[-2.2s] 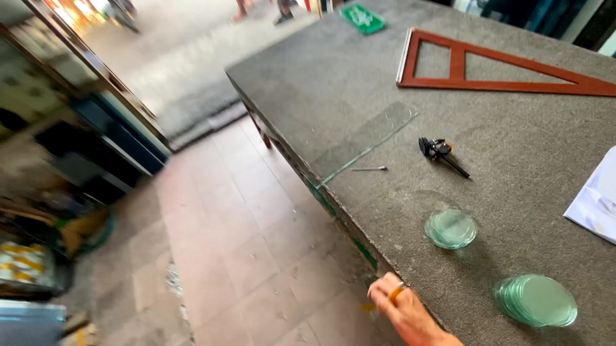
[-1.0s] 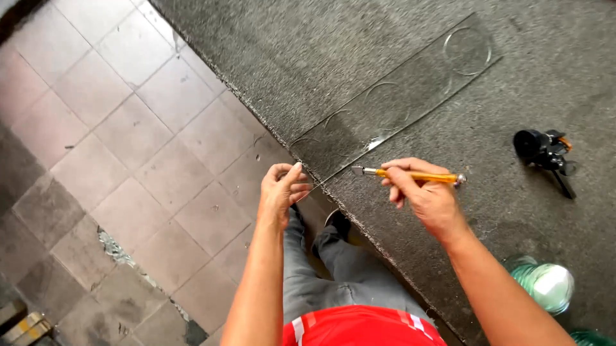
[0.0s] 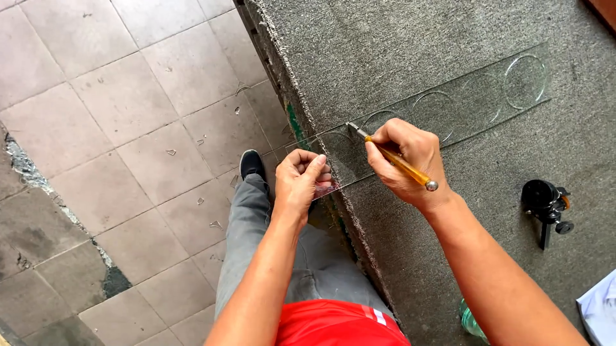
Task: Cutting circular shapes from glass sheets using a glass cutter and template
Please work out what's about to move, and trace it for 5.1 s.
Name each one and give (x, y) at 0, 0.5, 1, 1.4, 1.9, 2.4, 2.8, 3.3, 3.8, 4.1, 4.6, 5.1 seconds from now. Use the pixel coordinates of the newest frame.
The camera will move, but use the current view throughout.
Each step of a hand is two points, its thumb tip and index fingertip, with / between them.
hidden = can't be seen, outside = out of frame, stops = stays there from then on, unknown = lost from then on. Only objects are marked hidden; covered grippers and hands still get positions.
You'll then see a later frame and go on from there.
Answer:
yellow-handled glass cutter: (393, 158) (392, 161) (407, 188) (406, 201) (429, 208) (454, 213) (465, 317) outside outside (426, 343) (409, 325) outside
glass strip scored with circles: (414, 123) (415, 123) (420, 123) (421, 123) (418, 129) (444, 122) stops
clear glass disc: hidden hidden hidden hidden hidden (306, 182) (359, 192) (365, 221) (396, 244) (397, 239) (391, 239) (383, 252)
left hand: (323, 154)/(322, 161) (323, 154)/(321, 160) (322, 155)/(321, 160) (323, 156)/(322, 160) (316, 164)/(315, 168) (298, 181)/(302, 178) (378, 217)/(372, 203) (396, 246)/(393, 241) (416, 267)/(418, 247) (422, 252)/(438, 233) (414, 252)/(432, 229) (415, 269)/(412, 261)
right hand: (369, 142)/(378, 146) (367, 144)/(379, 155) (384, 174)/(393, 184) (379, 181)/(392, 193) (407, 187)/(404, 168) (434, 191)/(426, 169) (480, 299)/(441, 296) (446, 325)/(446, 320) (434, 332)/(437, 335) (430, 320)/(429, 325) (417, 303)/(416, 314) outside

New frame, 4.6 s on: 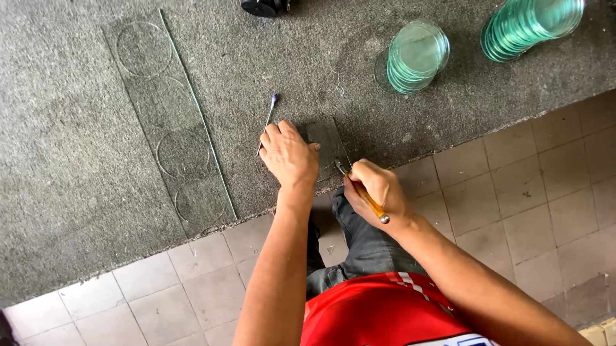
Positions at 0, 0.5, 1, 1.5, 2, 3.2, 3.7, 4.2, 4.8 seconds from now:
yellow-handled glass cutter: (363, 193) (437, 230) (430, 268) (461, 268) (474, 239) (421, 248) (265, 133) (137, 4) (191, 138)
glass strip scored with circles: (169, 125) (169, 125) (169, 125) (169, 125) (169, 125) (169, 125) (169, 125) (176, 132) (177, 157)
clear glass disc: (321, 148) (326, 164) (367, 204) (391, 207) (387, 203) (343, 112) (346, 119) stops
left hand: (317, 149)/(291, 134) (322, 164)/(315, 163) (383, 215)/(377, 215) (414, 226)/(405, 222) (421, 234)/(415, 230) (335, 132)/(312, 107) (223, 244)/(216, 247) (210, 236)/(218, 234) (210, 232)/(217, 232)
right hand: (346, 178)/(354, 183) (413, 239)/(407, 235) (438, 278)/(428, 282) (469, 278)/(458, 274) (482, 254)/(476, 247) (426, 269)/(424, 260) (262, 146)/(282, 155) (153, 31)/(155, 2) (174, 172)/(192, 176)

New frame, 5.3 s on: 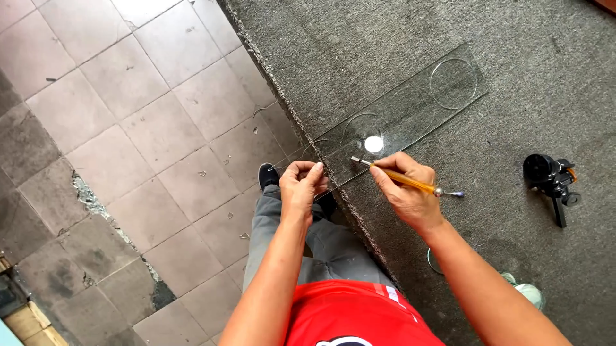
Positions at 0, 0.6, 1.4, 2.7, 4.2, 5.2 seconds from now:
yellow-handled glass cutter: (398, 177) (390, 186) (398, 203) (364, 155) (467, 287) (407, 294)
glass strip scored with circles: (385, 125) (381, 127) (378, 127) (375, 129) (396, 118) (396, 118)
clear glass disc: hidden hidden hidden hidden (372, 206) (411, 220)
left hand: (321, 164)/(318, 167) (321, 163)/(318, 164) (321, 164)/(320, 163) (322, 163)/(321, 162) (363, 207)/(362, 200) (400, 209)/(411, 194)
right hand: (375, 169)/(374, 164) (369, 174)/(373, 175) (377, 188)/(385, 197) (343, 142)/(353, 150) (463, 262)/(446, 257) (410, 271)/(411, 277)

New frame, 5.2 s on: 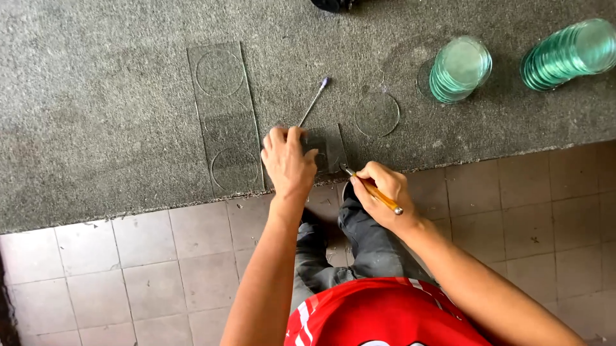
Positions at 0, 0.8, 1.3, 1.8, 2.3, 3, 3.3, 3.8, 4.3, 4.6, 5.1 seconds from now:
yellow-handled glass cutter: (373, 190) (363, 196) (427, 212) (436, 243) (490, 237) (532, 243) (497, 265) (452, 236) (255, 58) (218, 24) (200, 62)
glass strip scored with circles: (226, 119) (226, 119) (226, 119) (226, 119) (226, 119) (226, 119) (226, 119) (226, 119) (226, 119) (233, 115) (238, 145)
clear glass disc: (319, 149) (320, 153) (333, 170) (389, 212) (437, 207) (451, 202) (389, 135) (372, 119) stops
left hand: (311, 150)/(299, 136) (320, 150)/(308, 123) (327, 168)/(323, 164) (389, 211)/(384, 205) (432, 212)/(424, 207) (441, 200)/(437, 197) (379, 141)/(377, 136) (332, 192)/(320, 182) (245, 247)/(242, 244) (244, 229)/(244, 227) (233, 197)/(236, 203)
right hand: (355, 177)/(361, 179) (344, 182)/(355, 188) (411, 216)/(406, 227) (447, 248)/(442, 256) (495, 251)/(488, 255) (536, 254)/(530, 260) (503, 278)/(498, 285) (444, 248)/(439, 247) (264, 81)/(263, 82) (232, 51)/(236, 31) (206, 85)/(220, 90)

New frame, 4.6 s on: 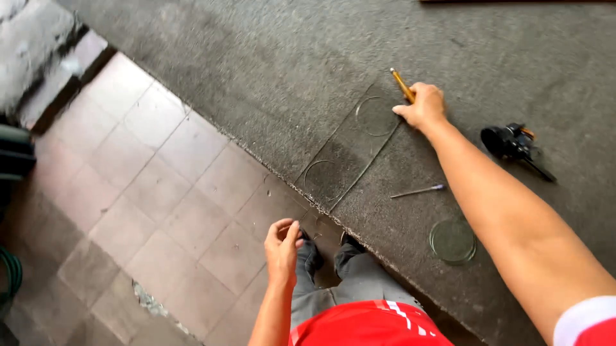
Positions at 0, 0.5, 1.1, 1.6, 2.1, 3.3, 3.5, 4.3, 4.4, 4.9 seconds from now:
yellow-handled glass cutter: (404, 88) (386, 107) (364, 175) (359, 186) (350, 189) (321, 174) (323, 176) (347, 189) (348, 187) (388, 197)
glass strip scored with circles: (351, 144) (338, 166) (337, 159) (336, 161) (334, 161) (328, 167) (327, 168) (324, 173) (336, 158) (341, 159)
clear glass disc: hidden hidden hidden hidden hidden hidden hidden hidden (294, 208) (300, 237)
left hand: (295, 225)/(293, 223) (304, 196)/(301, 202) (302, 194)/(304, 201) (306, 195)/(306, 200) (308, 195)/(306, 199) (303, 199)/(305, 202) (302, 198)/(305, 201) (295, 208)/(298, 209) (292, 210)/(296, 210) (299, 238)/(297, 240)
right hand: (395, 110)/(410, 102) (374, 121)/(377, 131) (342, 176)/(344, 181) (338, 183)/(340, 183) (332, 186)/(340, 189) (304, 173)/(310, 175) (304, 174)/(312, 175) (358, 180)/(333, 160) (360, 181)/(335, 161) (368, 198)/(360, 201)

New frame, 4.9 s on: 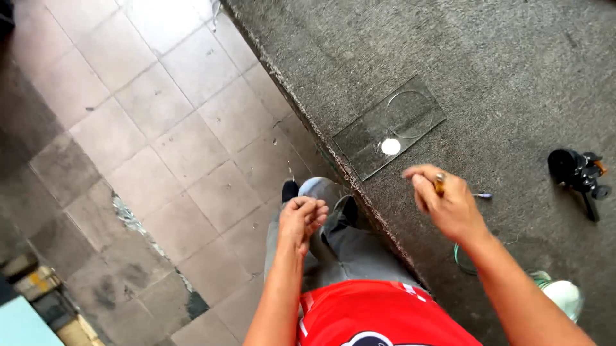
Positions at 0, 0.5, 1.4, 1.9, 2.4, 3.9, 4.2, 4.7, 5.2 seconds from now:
yellow-handled glass cutter: (439, 185) (391, 274) outside outside outside (440, 122) (422, 156) (400, 163) (396, 166)
glass strip scored with circles: (390, 129) (390, 129) (390, 129) (390, 129) (390, 129) (360, 132) (359, 137) stops
clear glass disc: (322, 200) (347, 235) (402, 327) (415, 338) (470, 276) (462, 242) stops
left hand: (317, 199)/(313, 200) (342, 231)/(337, 231) (394, 319)/(389, 315) (409, 330)/(403, 326) (453, 262)/(451, 256) (329, 153)/(324, 156) (334, 155)/(330, 159) stops
right hand: (415, 180)/(404, 180) (396, 289)/(386, 283) outside outside outside (420, 121)/(412, 134) (395, 154)/(395, 148) (379, 153)/(384, 156) (374, 156)/(386, 165)

